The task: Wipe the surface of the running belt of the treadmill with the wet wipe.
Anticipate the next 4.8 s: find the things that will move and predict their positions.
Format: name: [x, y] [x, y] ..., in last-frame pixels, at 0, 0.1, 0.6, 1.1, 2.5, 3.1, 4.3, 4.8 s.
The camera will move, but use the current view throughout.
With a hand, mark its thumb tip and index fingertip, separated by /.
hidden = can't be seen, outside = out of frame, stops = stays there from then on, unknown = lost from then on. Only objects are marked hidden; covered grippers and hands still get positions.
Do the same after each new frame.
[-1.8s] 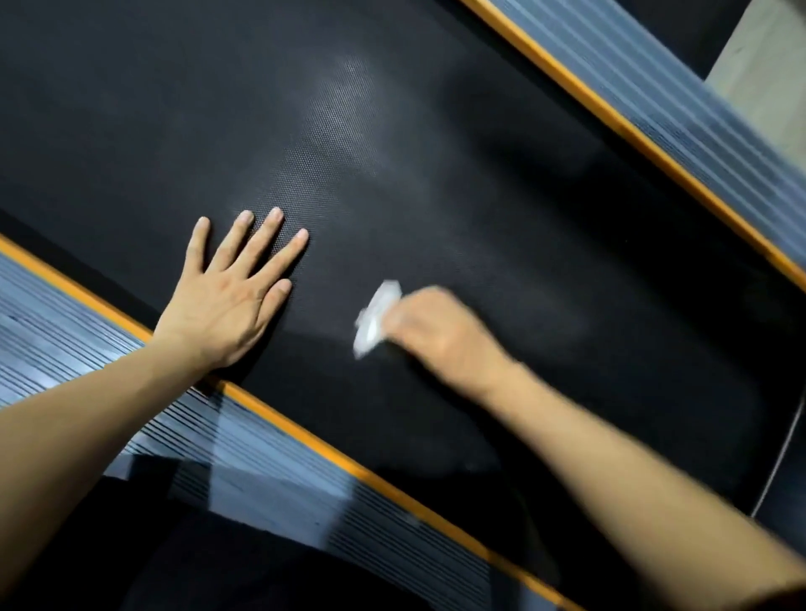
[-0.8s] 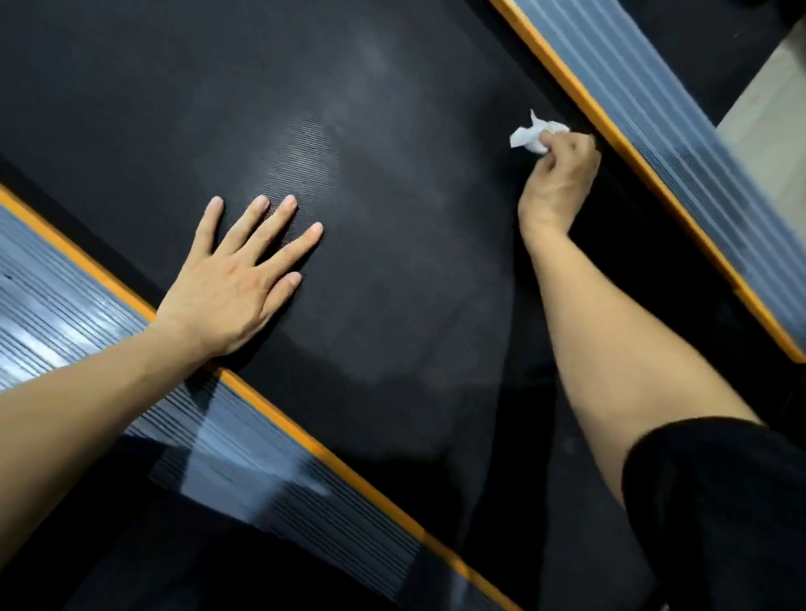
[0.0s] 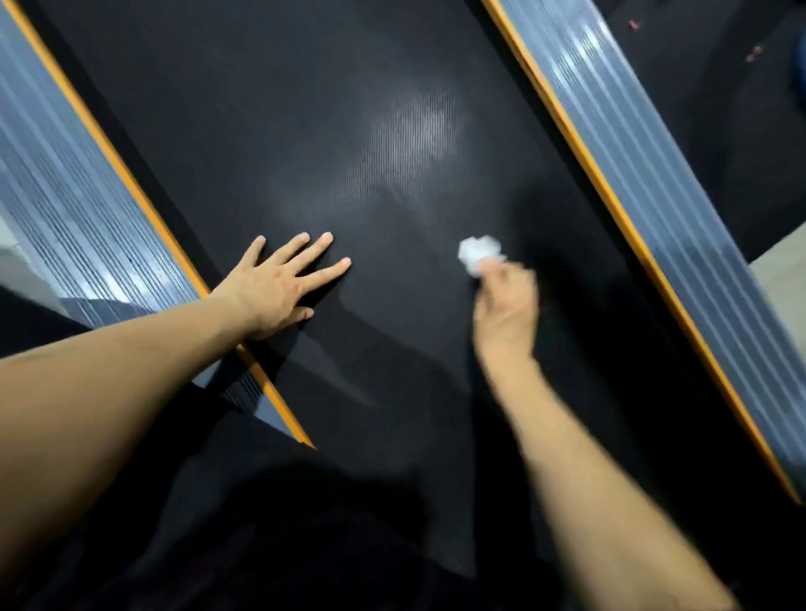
white wet wipe: [480, 254] [356, 330] [518, 225] [528, 221] [462, 189] [354, 231] [257, 264] [429, 127]
left hand: [317, 306]/[345, 251] [316, 307]/[342, 251] [312, 313]/[324, 250] [304, 315]/[317, 239] [243, 283]/[257, 209] [243, 278]/[253, 209] [235, 275]/[251, 213] [343, 346]/[353, 288]
right hand: [489, 276]/[478, 260] [374, 348]/[360, 336] [525, 255]/[516, 241] [547, 233]/[530, 224] [480, 207]/[462, 197] [374, 246]/[375, 261] [297, 280]/[279, 270] [444, 159]/[431, 153]

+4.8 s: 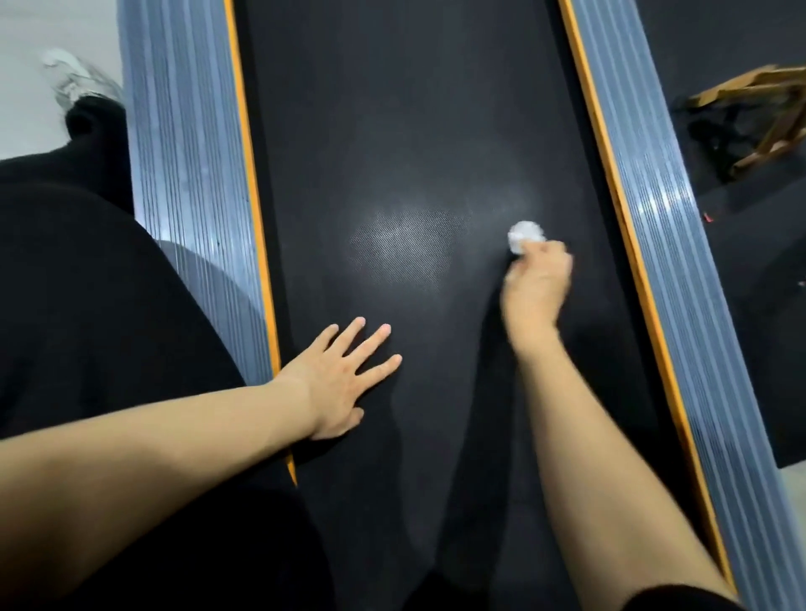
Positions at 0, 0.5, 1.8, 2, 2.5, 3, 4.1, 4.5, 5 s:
white wet wipe: [525, 237] [571, 234] [381, 206] [588, 196] [382, 232] [592, 209] [486, 162] [527, 163] [322, 208]
left hand: [370, 403]/[402, 350] [364, 406]/[397, 352] [368, 374]/[393, 303] [369, 374]/[394, 304] [368, 375]/[393, 304] [378, 343]/[403, 295] [302, 218]/[322, 138] [287, 209]/[301, 131] [278, 185]/[299, 134]
right hand: [529, 268]/[516, 258] [577, 251]/[566, 245] [408, 225]/[391, 221] [606, 219]/[591, 213] [419, 244]/[400, 241] [586, 232]/[588, 228] [474, 185]/[472, 189] [518, 178]/[511, 176] [334, 221]/[321, 207]

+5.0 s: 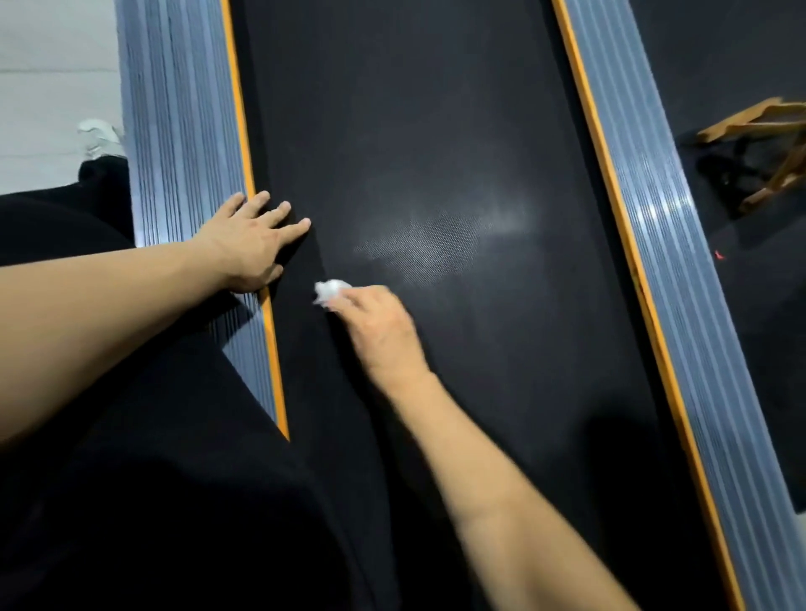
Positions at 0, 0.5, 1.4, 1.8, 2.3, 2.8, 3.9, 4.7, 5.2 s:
white wet wipe: [331, 294] [298, 275] [318, 260] [365, 229] [570, 201] [559, 185] [325, 210] [524, 183] [531, 172]
left hand: [285, 266]/[305, 212] [271, 268]/[302, 212] [267, 213]/[297, 184] [285, 222]/[317, 195] [280, 219]/[325, 194] [266, 219]/[295, 198] [255, 199]/[277, 174] [270, 185]/[287, 168] [296, 150]/[330, 117]
right hand: [343, 308]/[329, 292] [315, 294]/[300, 276] [330, 275]/[318, 269] [380, 244]/[363, 230] [577, 214]/[564, 211] [566, 206]/[553, 196] [341, 226]/[333, 224] [536, 217]/[522, 195] [533, 200]/[531, 181]

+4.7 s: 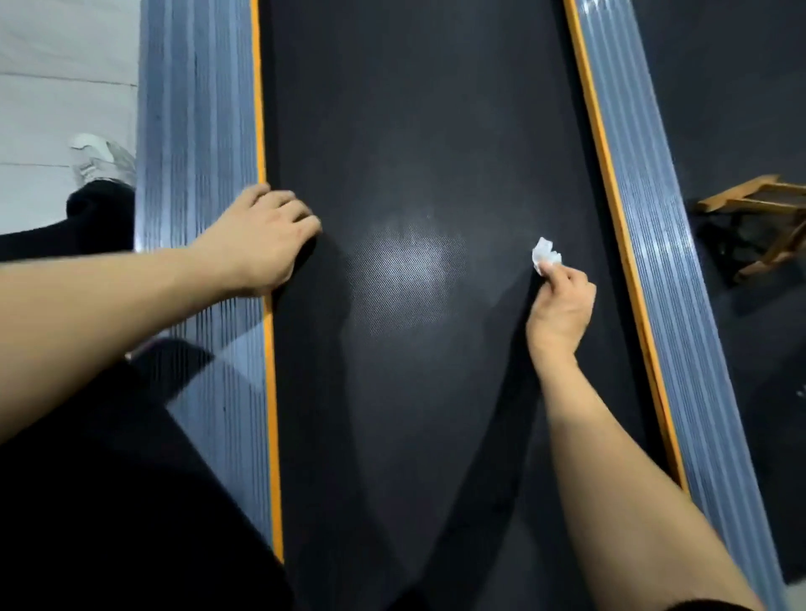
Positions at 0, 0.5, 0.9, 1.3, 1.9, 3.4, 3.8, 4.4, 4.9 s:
white wet wipe: [545, 256] [554, 246] [596, 231] [362, 217] [341, 240] [503, 160] [316, 191] [353, 173] [378, 157]
left hand: [288, 244]/[307, 225] [317, 205]/[355, 173] [293, 209]/[332, 174] [280, 201]/[309, 164] [281, 201]/[309, 169] [356, 345]/[393, 276] [355, 343]/[392, 276] [367, 308]/[393, 264] [377, 287]/[394, 211]
right hand: [555, 291]/[543, 267] [554, 275]/[554, 255] [608, 248]/[603, 239] [382, 235]/[366, 220] [356, 259]/[340, 247] [524, 187]/[510, 187] [358, 204]/[325, 191] [396, 192]/[367, 177] [407, 183]/[387, 174]

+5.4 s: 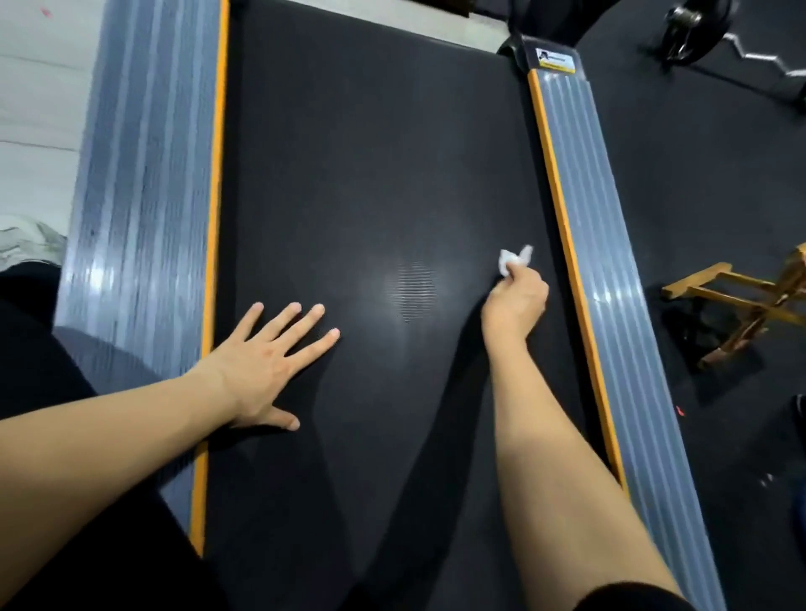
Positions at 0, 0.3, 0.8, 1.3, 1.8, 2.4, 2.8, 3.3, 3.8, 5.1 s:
white wet wipe: [514, 261] [245, 269] [260, 245] [496, 252] [523, 265] [471, 211] [505, 224] [327, 222] [226, 238] [260, 184]
left hand: [306, 420]/[335, 324] [301, 414]/[323, 336] [296, 417]/[320, 338] [323, 387]/[332, 333] [342, 325]/[378, 271] [311, 338]/[342, 283] [297, 361]/[333, 288] [293, 361]/[331, 289] [285, 368]/[327, 313] [287, 307]/[305, 247]
right hand: [516, 282]/[506, 266] [280, 291]/[247, 287] [274, 265]/[268, 260] [510, 283]/[501, 266] [531, 290]/[532, 271] [469, 232]/[457, 225] [501, 243]/[502, 232] [359, 237]/[333, 229] [250, 247]/[239, 255] [299, 200]/[276, 198]

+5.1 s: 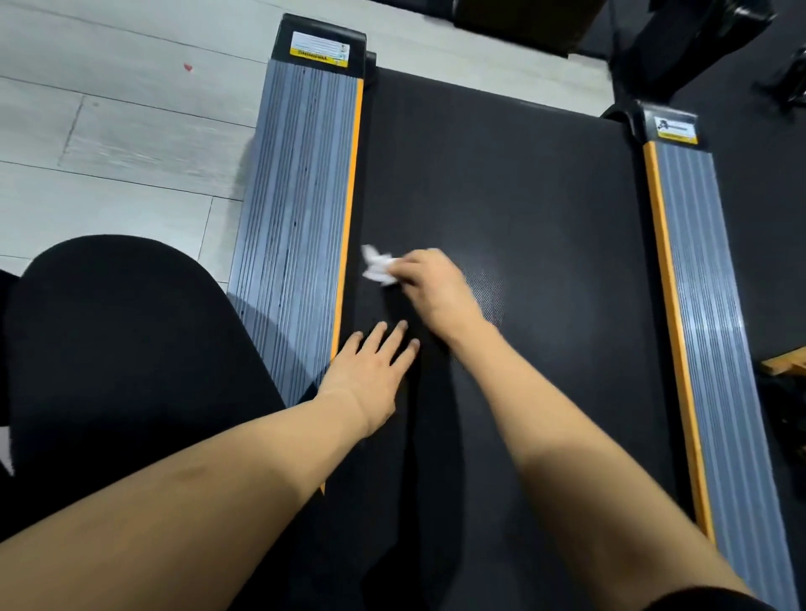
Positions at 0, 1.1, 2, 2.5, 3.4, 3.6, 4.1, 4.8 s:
white wet wipe: [379, 266] [495, 244] [541, 276] [609, 300] [585, 236] [451, 222] [434, 216] [362, 222]
left hand: [395, 387]/[415, 329] [429, 376]/[436, 293] [424, 376]/[436, 296] [449, 332]/[464, 272] [412, 341]/[454, 286] [413, 341]/[451, 289] [412, 337]/[443, 292] [398, 359]/[424, 305]
right hand: [414, 284]/[392, 278] [492, 266]/[486, 266] [547, 300]/[535, 293] [610, 333]/[616, 308] [585, 257]/[573, 251] [465, 247]/[451, 233] [449, 238]/[437, 239] [391, 237]/[380, 241]

